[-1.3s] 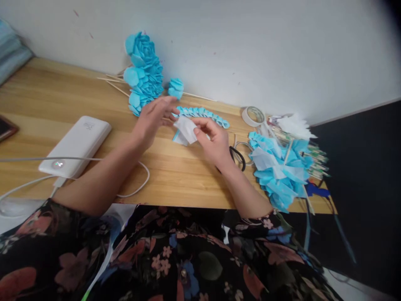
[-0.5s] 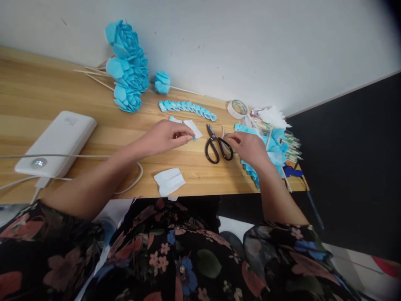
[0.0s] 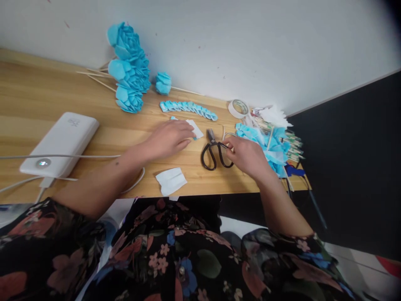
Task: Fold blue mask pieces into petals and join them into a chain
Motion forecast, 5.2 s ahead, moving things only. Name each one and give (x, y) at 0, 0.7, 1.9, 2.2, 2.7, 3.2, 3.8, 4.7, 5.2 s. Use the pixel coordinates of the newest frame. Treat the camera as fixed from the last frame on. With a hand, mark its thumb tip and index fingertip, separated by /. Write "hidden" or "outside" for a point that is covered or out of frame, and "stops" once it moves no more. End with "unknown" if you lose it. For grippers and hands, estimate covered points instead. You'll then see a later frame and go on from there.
black-handled scissors: (215, 150) (213, 163) (212, 165) (214, 164) (228, 172) (217, 162) (220, 157) (225, 163) (224, 160)
thin white tape roll: (229, 137) (226, 136) (206, 133) (212, 134) (216, 133) (217, 131) (216, 130) (230, 136) (241, 140)
left hand: (190, 139)/(196, 137) (187, 138)/(192, 136) (194, 137)/(192, 143) (199, 133)/(194, 142) (200, 132)/(196, 139) (204, 134)/(199, 142) (206, 134)/(202, 142) (212, 128)/(211, 129) (215, 135)/(209, 143)
right hand: (230, 150)/(223, 145) (227, 143)/(226, 146) (218, 158)/(217, 151) (220, 172)/(218, 157) (245, 174)/(217, 164) (229, 157)/(206, 154) (224, 149)/(206, 149) (238, 156)/(214, 157) (231, 154)/(212, 150)

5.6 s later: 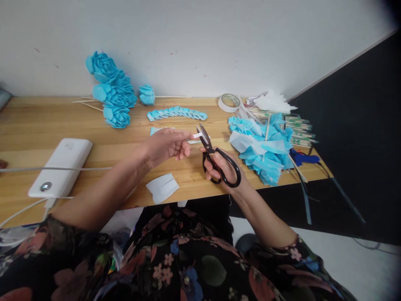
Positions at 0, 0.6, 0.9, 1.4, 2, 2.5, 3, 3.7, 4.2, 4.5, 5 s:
black-handled scissors: (214, 159) (224, 155) (223, 154) (207, 164) (203, 159) (202, 158) (197, 162) (206, 159) (202, 155) (201, 153) (202, 152)
thin white tape roll: (195, 140) (206, 139) (206, 139) (200, 123) (190, 120) (192, 122) (190, 120) (191, 121) (196, 126) stops
left hand: (195, 134)/(197, 143) (207, 153)/(207, 150) (208, 150)/(210, 147) (197, 131)/(194, 139) (185, 130)/(188, 134) (184, 132)/(187, 137) (183, 127)/(184, 136) (183, 130)/(189, 137) (189, 135)/(190, 145) (190, 138)/(183, 148) (190, 139)/(183, 149)
right hand: (213, 151)/(199, 152) (224, 143)/(207, 145) (223, 144)/(206, 148) (205, 160)/(190, 160) (199, 156)/(190, 157) (194, 154)/(188, 155) (199, 170)/(182, 160) (209, 153)/(189, 159) (205, 151)/(185, 157) (204, 146)/(182, 153) (203, 146)/(182, 153)

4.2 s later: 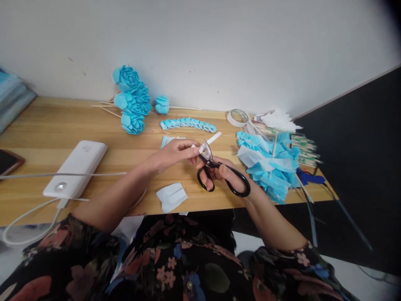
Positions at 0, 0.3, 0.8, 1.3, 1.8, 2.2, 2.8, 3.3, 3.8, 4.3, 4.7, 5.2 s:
black-handled scissors: (216, 170) (216, 167) (217, 166) (220, 166) (218, 177) (225, 175) (227, 173) (227, 173) (226, 174) (234, 177) (233, 187) (260, 174)
thin white tape roll: (211, 140) (213, 141) (213, 141) (215, 140) (207, 136) (207, 138) (209, 139) (209, 138) (209, 138) (211, 141) (213, 137) (227, 146)
left hand: (206, 150)/(203, 158) (207, 152)/(197, 160) (206, 153)/(196, 161) (206, 156)/(198, 162) (202, 142)/(195, 154) (200, 143)/(197, 155) (202, 149)/(198, 158) (201, 148)/(199, 158) (203, 150)/(197, 159) (200, 152)/(198, 154) (206, 144)/(203, 148) (219, 136)/(226, 128)
right hand: (221, 167)/(197, 169) (220, 162)/(196, 165) (219, 162)/(196, 165) (218, 159)/(199, 164) (220, 185)/(193, 179) (227, 175)/(202, 174) (225, 170)/(201, 172) (224, 169)/(201, 172) (222, 169)/(200, 172) (230, 169)/(206, 172) (220, 201)/(204, 179) (265, 183)/(250, 161)

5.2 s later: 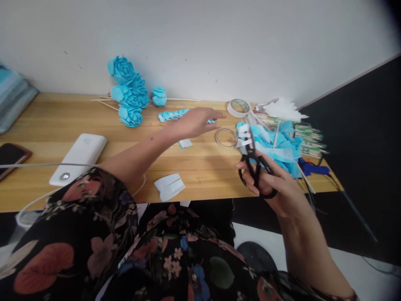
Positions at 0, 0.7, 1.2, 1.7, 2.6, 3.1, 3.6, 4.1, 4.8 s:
white and blue mask piece: (169, 186) (169, 186) (169, 188) (174, 144) (170, 133) (166, 130) (169, 131) (174, 124) (171, 126)
black-handled scissors: (254, 161) (211, 160) (201, 160) stops
left hand: (216, 126)/(224, 118) (170, 134)/(175, 131) (173, 135)/(178, 136) (177, 130)/(183, 136) (174, 124)/(174, 127) (170, 121)/(166, 128) (175, 128)/(174, 127) (167, 125)/(169, 119) (169, 127)/(172, 118)
right hand: (260, 170)/(247, 150) (221, 154)/(218, 153) (170, 177)/(170, 176) (179, 138)/(177, 136) (179, 135)/(181, 140) (185, 130)/(181, 117) (186, 135)/(179, 134) (189, 130)/(182, 130) (181, 132)/(183, 133)

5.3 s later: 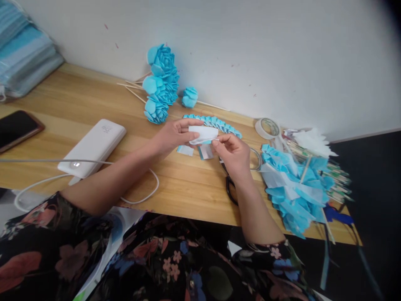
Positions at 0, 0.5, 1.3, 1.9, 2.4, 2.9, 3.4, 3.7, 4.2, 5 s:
white and blue mask piece: (203, 135) (204, 136) (205, 134) (205, 134) (206, 138) (208, 140) (207, 139) (208, 138) (204, 134) (209, 152)
left hand: (202, 137)/(204, 125) (199, 142)/(204, 116) (207, 146)/(208, 119) (198, 140)/(203, 119) (199, 143)/(204, 120) (205, 137)/(201, 139) (198, 141)/(192, 145) (202, 135)/(200, 131) (202, 142)/(198, 146) (205, 157)/(200, 159)
right hand: (212, 141)/(214, 144) (213, 141)/(215, 145) (214, 139)/(219, 143) (214, 138)/(219, 135) (211, 140)/(208, 133) (208, 144)/(207, 140) (206, 145)/(207, 139) (204, 148)/(204, 140) (205, 144)/(203, 138) (209, 144)/(209, 125)

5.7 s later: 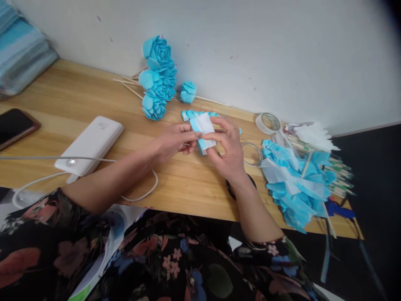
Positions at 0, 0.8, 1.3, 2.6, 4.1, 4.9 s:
white and blue mask piece: (202, 126) (202, 126) (203, 129) (205, 131) (209, 141) (208, 141)
left hand: (206, 135)/(197, 139) (201, 132)/(195, 141) (200, 135)/(195, 144) (200, 140)/(194, 144) (202, 140)/(197, 149) (200, 138)/(192, 150)
right hand: (207, 144)/(199, 138) (207, 139)/(205, 138) (209, 136)/(212, 140) (204, 140)/(208, 144) (207, 138)/(211, 137) (212, 136)/(212, 135)

